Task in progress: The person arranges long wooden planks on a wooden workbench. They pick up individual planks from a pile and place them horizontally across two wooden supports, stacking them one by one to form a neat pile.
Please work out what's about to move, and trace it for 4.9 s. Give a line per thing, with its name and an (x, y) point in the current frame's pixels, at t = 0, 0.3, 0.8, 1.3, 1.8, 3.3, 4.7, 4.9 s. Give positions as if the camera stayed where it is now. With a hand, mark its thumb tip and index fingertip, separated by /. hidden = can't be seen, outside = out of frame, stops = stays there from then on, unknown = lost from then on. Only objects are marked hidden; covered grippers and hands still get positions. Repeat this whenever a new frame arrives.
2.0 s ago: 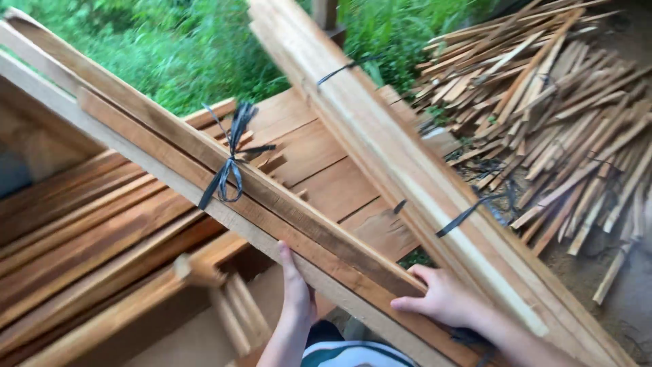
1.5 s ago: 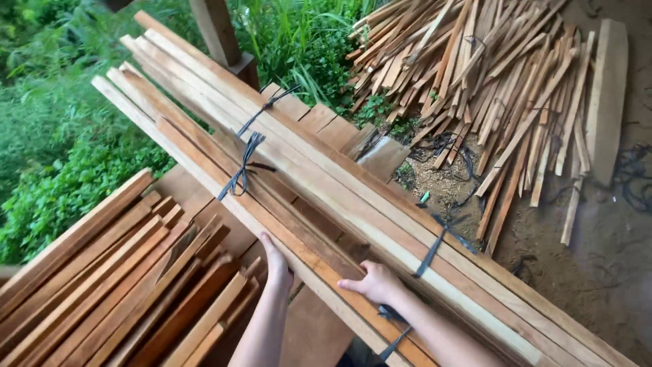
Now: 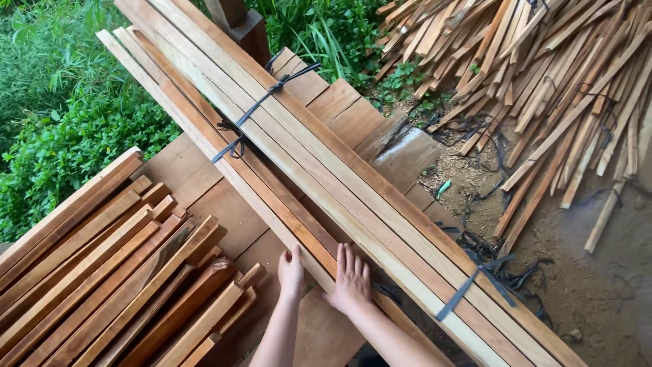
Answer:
tied bundle of wooden planks: (301, 224) (307, 225) (306, 231) (303, 232) (306, 232) (314, 245) (309, 270) (309, 270)
left hand: (294, 247)/(292, 248) (309, 243)/(302, 244) (311, 251)/(296, 242) (304, 251)/(290, 243) (307, 251)/(293, 240) (318, 266)/(303, 250) outside outside
right hand: (324, 296)/(342, 244) (332, 288)/(337, 242) (327, 288)/(341, 240) (323, 290)/(352, 248) (328, 290)/(353, 248) (337, 290)/(355, 249) outside outside

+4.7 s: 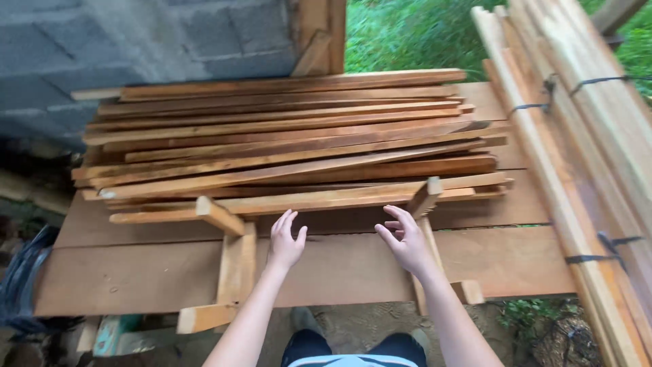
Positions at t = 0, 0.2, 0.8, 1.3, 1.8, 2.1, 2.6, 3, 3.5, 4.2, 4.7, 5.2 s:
pale yellow square-ended plank: (295, 207) (295, 207) (290, 207) (281, 201) (308, 200) (302, 242) (314, 241) (312, 280) (315, 290) (313, 293) (316, 293) (317, 288)
left hand: (308, 228)/(299, 212) (301, 227)/(294, 213) (282, 224)/(279, 206) (280, 212)/(280, 202) (292, 206)/(278, 207) (304, 248)/(296, 243) (303, 251)/(294, 237) (294, 286)/(288, 273) (291, 300)/(286, 285) (294, 299)/(292, 289) (299, 300)/(291, 291) (296, 291)/(296, 286)
right hand: (379, 228)/(385, 210) (352, 234)/(359, 216) (346, 219)/(351, 200) (340, 209)/(346, 191) (349, 201)/(370, 201) (353, 246)/(368, 241) (354, 248)/(361, 232) (353, 285)/(359, 272) (349, 295)/(362, 287) (347, 292)/(355, 287) (343, 290)/(355, 285) (343, 292)/(353, 281)

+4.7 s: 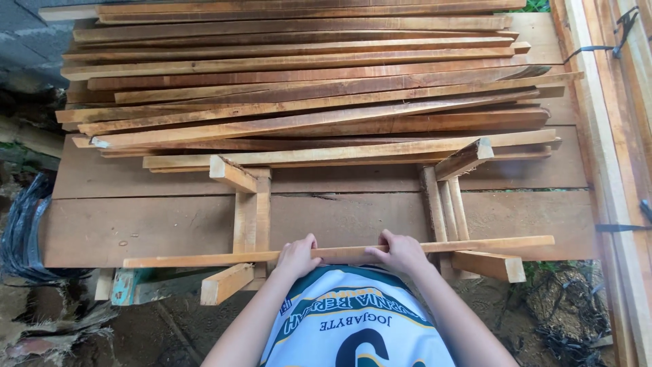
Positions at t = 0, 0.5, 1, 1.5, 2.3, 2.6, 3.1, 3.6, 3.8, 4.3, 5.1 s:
brown plank with white tip: (318, 118) (318, 118) (318, 118) (321, 112) (334, 126) (343, 196) (336, 224) (337, 246) stops
left hand: (321, 260)/(313, 251) (318, 252)/(318, 246) (321, 243)/(318, 248) (316, 142)/(313, 131) (307, 144)/(307, 121) (317, 211)/(320, 193) (326, 234)/(323, 220) (327, 263)/(322, 241) (329, 263)/(320, 243) (327, 265)/(320, 239) (332, 264)/(318, 247)
right hand: (370, 253)/(381, 247) (369, 254)/(379, 242) (364, 234)/(377, 243) (365, 133)/(371, 117) (374, 136)/(377, 112) (377, 203)/(378, 190) (362, 231)/(363, 218) (357, 252)/(365, 242) (356, 255)/(365, 242) (359, 251)/(362, 239) (347, 256)/(369, 247)

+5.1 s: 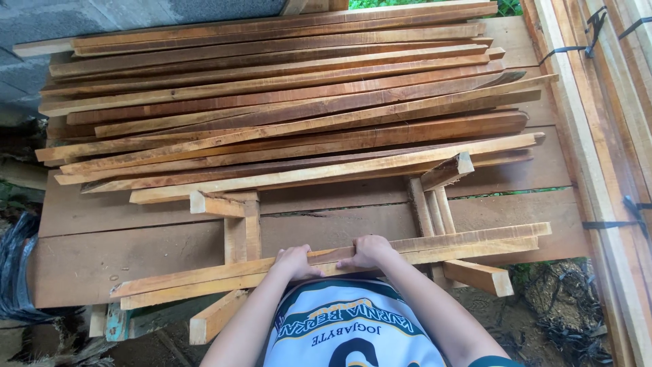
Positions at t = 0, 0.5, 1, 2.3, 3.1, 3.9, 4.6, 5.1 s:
reddish plank with tapered ends: (318, 107) (318, 107) (318, 107) (315, 107) (307, 118) (328, 232) stops
long light orange plank: (311, 123) (311, 123) (301, 133) (333, 173) stops
left hand: (322, 274)/(308, 258) (287, 156)/(280, 145) (267, 146)/(268, 134) (265, 129)/(252, 134) (263, 125)/(259, 117) (304, 239)/(293, 233) (307, 254)/(293, 231) (308, 286)/(298, 254)
right hand: (336, 266)/(358, 254) (347, 150)/(352, 126) (354, 134)/(357, 120) (338, 109)/(348, 104) (365, 120)/(369, 102) (374, 241)/(375, 224) (362, 241)/(365, 224) (363, 279)/(366, 244)

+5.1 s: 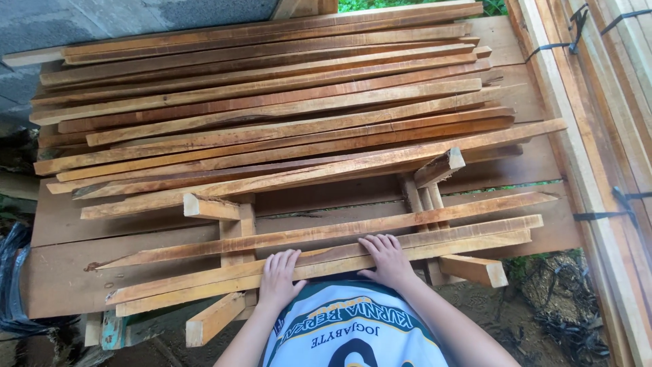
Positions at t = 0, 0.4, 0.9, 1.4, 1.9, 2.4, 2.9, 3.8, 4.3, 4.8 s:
pale yellow square-ended plank: (326, 269) (326, 269) (326, 269) (326, 269) (326, 269) (326, 269) (326, 269) (334, 237) (323, 225) (322, 222)
brown plank with white tip: (326, 255) (326, 255) (326, 255) (326, 255) (326, 255) (326, 255) (326, 255) (333, 226) (322, 211) (323, 211)
reddish plank with tapered ends: (324, 231) (324, 233) (325, 240) (327, 240) (325, 242) (325, 241) (321, 228) (324, 239) (326, 246) (331, 264)
left hand: (305, 280)/(295, 249) (308, 281)/(303, 245) (294, 282)/(299, 239) (293, 282)/(299, 241) (299, 283)/(300, 242) (299, 284)/(301, 242) (296, 280)/(297, 248) (293, 258)/(297, 230) (301, 237)/(295, 213) (306, 276)/(299, 258)
right hand: (359, 272)/(361, 237) (350, 251)/(358, 224) (343, 239)/(356, 233) (343, 240)/(355, 232) (340, 247)/(355, 237) (339, 246)/(352, 233) (334, 245)/(342, 225) (366, 246)/(365, 220) (355, 226)/(355, 200) (358, 259)/(366, 249)

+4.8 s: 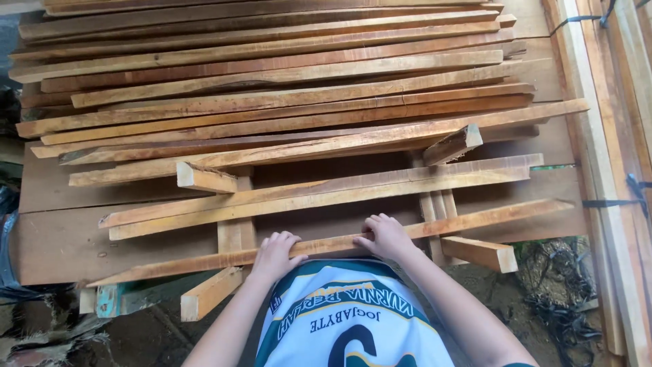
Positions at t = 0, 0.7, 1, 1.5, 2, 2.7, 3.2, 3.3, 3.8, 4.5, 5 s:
pale yellow square-ended plank: (321, 200) (321, 200) (321, 200) (321, 200) (328, 227) (331, 231) (331, 232) (333, 232) (313, 201) (332, 187) (324, 198)
brown plank with white tip: (321, 188) (321, 188) (321, 188) (321, 188) (321, 188) (321, 188) (321, 188) (321, 188) (321, 188) (319, 213) (320, 220)
left hand: (302, 255)/(296, 238) (298, 264)/(289, 249) (300, 259)/(295, 246) (302, 258)/(299, 224) (302, 259)/(293, 222) (302, 260)/(293, 226) (300, 258)/(293, 231) (302, 257)/(295, 229) (314, 256)/(315, 231) (314, 254)/(310, 224) (314, 255)/(295, 215)
right hand: (356, 240)/(365, 231) (350, 252)/(356, 237) (352, 249)/(356, 235) (338, 212)/(344, 193) (344, 221)/(350, 219) (340, 234)/(352, 224) (338, 238)/(347, 226) (339, 240)/(348, 226) (336, 209)/(346, 193) (335, 198)/(334, 179) (326, 226)/(328, 213)

